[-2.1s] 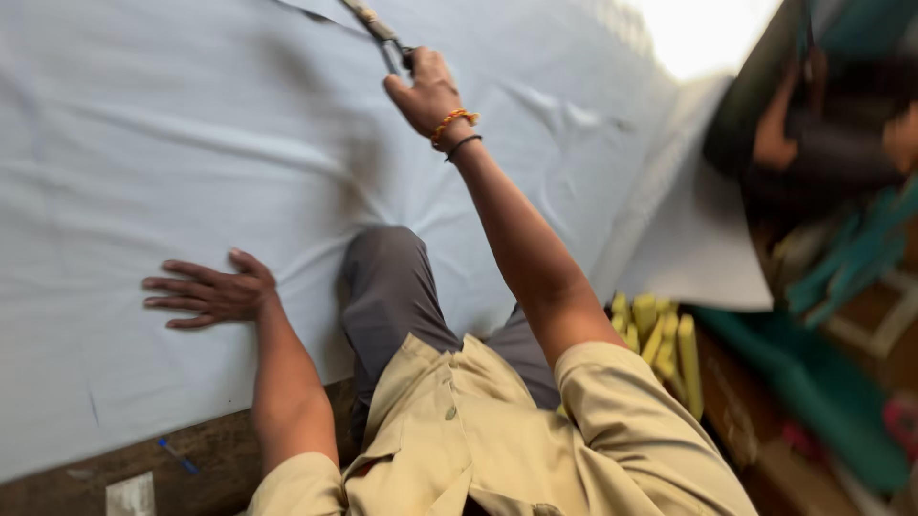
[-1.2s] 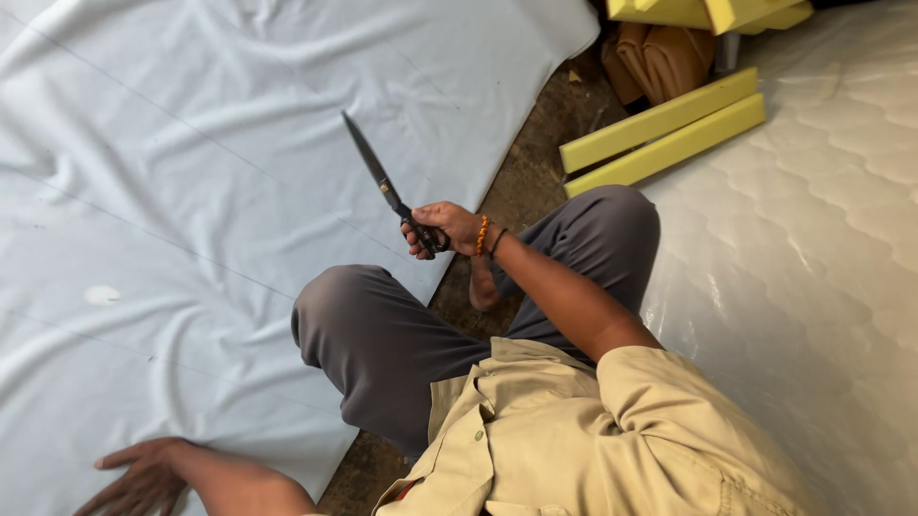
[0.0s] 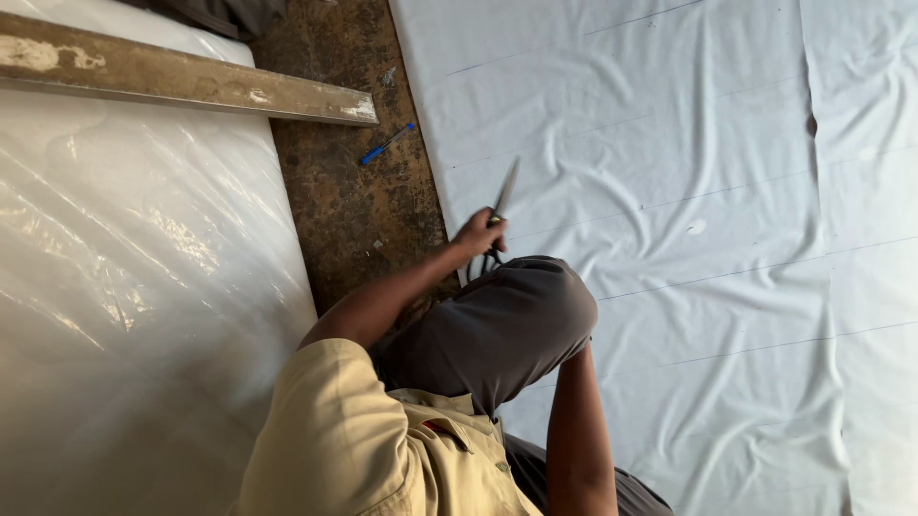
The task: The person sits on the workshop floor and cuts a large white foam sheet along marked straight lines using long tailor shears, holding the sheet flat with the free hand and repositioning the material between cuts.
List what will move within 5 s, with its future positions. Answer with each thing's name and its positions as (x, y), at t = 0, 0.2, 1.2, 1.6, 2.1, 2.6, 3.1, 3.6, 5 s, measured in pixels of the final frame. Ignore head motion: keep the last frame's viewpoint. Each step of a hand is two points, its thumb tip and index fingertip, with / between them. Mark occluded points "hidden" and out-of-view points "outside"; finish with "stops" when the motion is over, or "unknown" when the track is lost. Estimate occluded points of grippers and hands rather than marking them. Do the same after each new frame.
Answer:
black-handled tailor shears: (496, 215) (428, 195) (320, 54) stops
grey-brown tool bag: (229, 14) (229, 14) (229, 14) (229, 14) (229, 14) (229, 14) (229, 14) (229, 14) (216, 41)
left hand: (510, 218)/(505, 223) (441, 197)/(435, 198) (402, 42)/outside (451, 73)/(389, 28) (459, 90)/(401, 51) (463, 86)/(410, 54) (464, 87)/(419, 66) outside (241, 13)/(246, 12)
right hand: (549, 282)/(560, 277) (540, 268)/(554, 261) (523, 291)/(557, 276) (544, 280)/(560, 271) (526, 284)/(562, 270) (509, 31)/(520, 28) outside stops

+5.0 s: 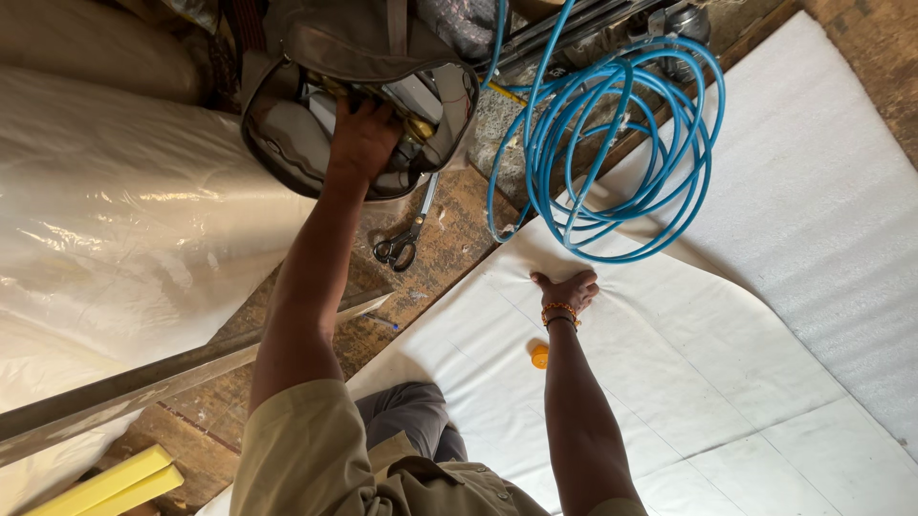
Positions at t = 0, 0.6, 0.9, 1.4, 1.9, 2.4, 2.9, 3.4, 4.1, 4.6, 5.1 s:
brass-handled tailor shears: hidden (319, 132) (438, 263) (463, 341) (456, 480) (376, 452) (381, 500) hidden hidden (297, 488) (304, 483)
large white sheet with marked lines: (645, 401) (645, 401) (645, 401) (645, 401) (645, 401) (645, 401) (645, 401) (645, 401) (645, 401) outside outside
grey-brown tool bag: (359, 93) (342, 110) (342, 110) (342, 110) hidden hidden hidden hidden hidden hidden hidden
left hand: (396, 126)/(403, 120) (276, 154)/(264, 160) (372, 244)/(371, 236) (456, 302)/(450, 302) (456, 375)/(476, 349) (437, 351)/(459, 320) (442, 322)/(465, 295) (481, 332)/(505, 316) (369, 362)/(372, 372) (435, 478)/(437, 474) outside
right hand: (528, 272)/(587, 272) (527, 273)/(584, 273) (524, 272)/(582, 268) (523, 264)/(566, 256) (442, 473)/(443, 472) (365, 453)/(367, 457) (367, 511)/(362, 511) (207, 500)/(198, 503) (226, 484)/(222, 493) (284, 475)/(283, 482) (304, 462)/(298, 470)

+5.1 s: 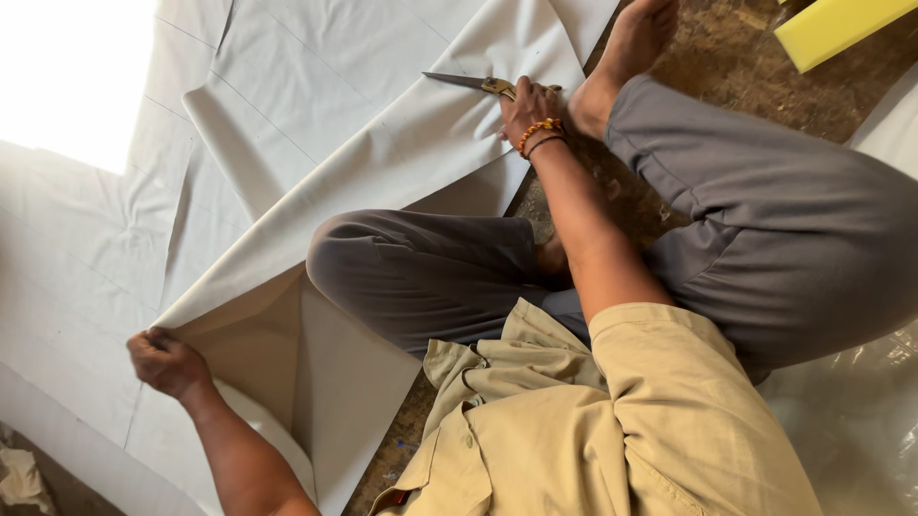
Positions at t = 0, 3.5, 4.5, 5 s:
brass-handled tailor shears: (492, 86) outside (402, 74) (490, 211)
large white sheet with marked lines: (301, 172) (184, 219) (317, 215) (339, 239)
right hand: (500, 132)/(509, 106) outside (442, 98)/(438, 89) (495, 229)/(512, 247)

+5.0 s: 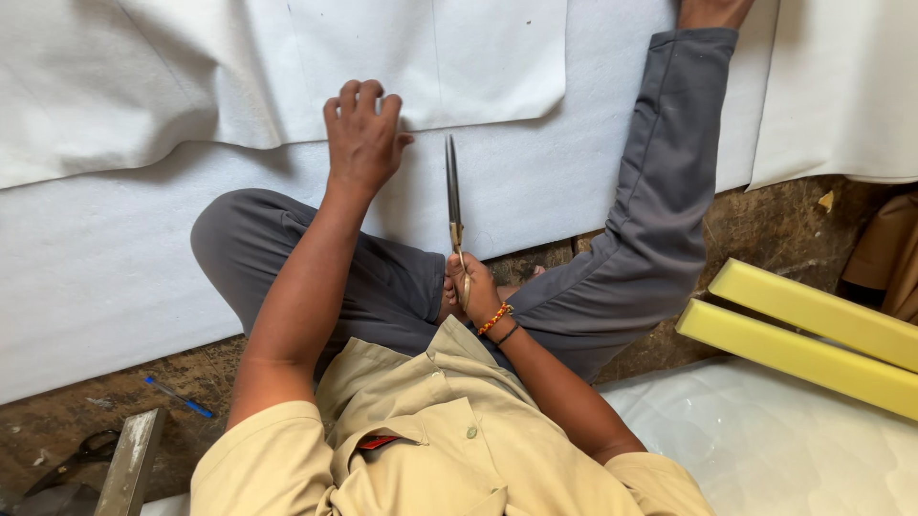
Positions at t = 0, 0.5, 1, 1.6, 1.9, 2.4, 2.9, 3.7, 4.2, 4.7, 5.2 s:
brass-handled tailor shears: (456, 229) (459, 221) (463, 228) (457, 195) (460, 200) (457, 173) (455, 176) (456, 137) (454, 117) (455, 109) (450, 86)
large white sheet with marked lines: (244, 72) (278, 93) (276, 95) (275, 92) (271, 95) (271, 95) (268, 91) (254, 76) (251, 71) (248, 72) (242, 63)
left hand: (405, 137)/(391, 111) (427, 147)/(412, 108) (430, 141)/(417, 111) (434, 139)/(422, 113) (427, 118)/(427, 128) stops
right hand: (452, 254)/(447, 271) (453, 246)/(451, 266) (459, 251)/(456, 271) (452, 224)/(451, 242) (455, 227)/(452, 244) (452, 197)/(451, 223) (444, 199)/(451, 228) (447, 162)/(453, 193) (454, 143)/(453, 176) (454, 133)/(453, 167) (451, 112)/(451, 147)

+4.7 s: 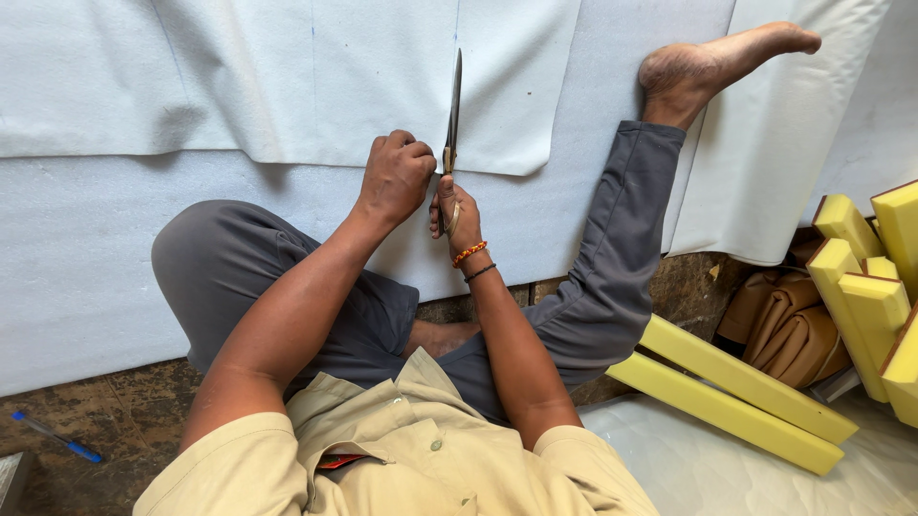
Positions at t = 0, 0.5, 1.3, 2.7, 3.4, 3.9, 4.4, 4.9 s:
brass-handled tailor shears: (449, 155) (450, 135) (454, 100) (455, 59) (458, 20) (459, 16) outside outside
large white sheet with marked lines: (244, 79) (239, 68) (232, 48) (219, 28) outside outside outside outside
right hand: (447, 177)/(437, 207) (450, 159)/(439, 189) (456, 120)/(443, 157) (447, 75)/(443, 120) (449, 31)/(443, 83) (456, 33)/(441, 83) outside/(445, 47) outside/(451, 9)

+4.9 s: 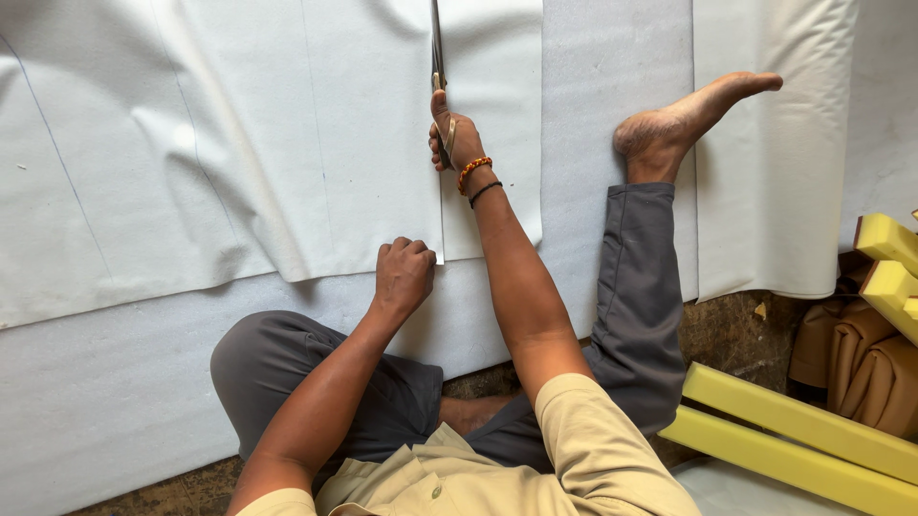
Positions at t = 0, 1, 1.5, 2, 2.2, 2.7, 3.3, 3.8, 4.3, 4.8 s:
brass-handled tailor shears: (438, 79) (436, 51) (432, 16) outside outside outside outside (446, 1) (551, 207) (536, 212)
large white sheet with marked lines: (229, 136) (226, 132) (220, 130) (213, 129) (212, 128) (209, 127) (209, 127) (217, 133) (158, 114) (56, 87)
left hand: (428, 258)/(430, 263) (428, 261)/(431, 265) (428, 263)/(432, 267) (430, 264)/(433, 268) (430, 265)/(432, 272) (431, 267)/(432, 275) (432, 272)/(433, 278) (433, 271)/(435, 268) (155, 265)/(109, 261) (115, 299)/(98, 291)
right hand: (435, 87)/(436, 134) (424, 58)/(434, 106) (423, 22)/(431, 75) outside/(430, 44) outside/(429, 46) outside/(425, 15) outside outside/(431, 12) (516, 235)/(539, 243) (516, 244)/(525, 247)

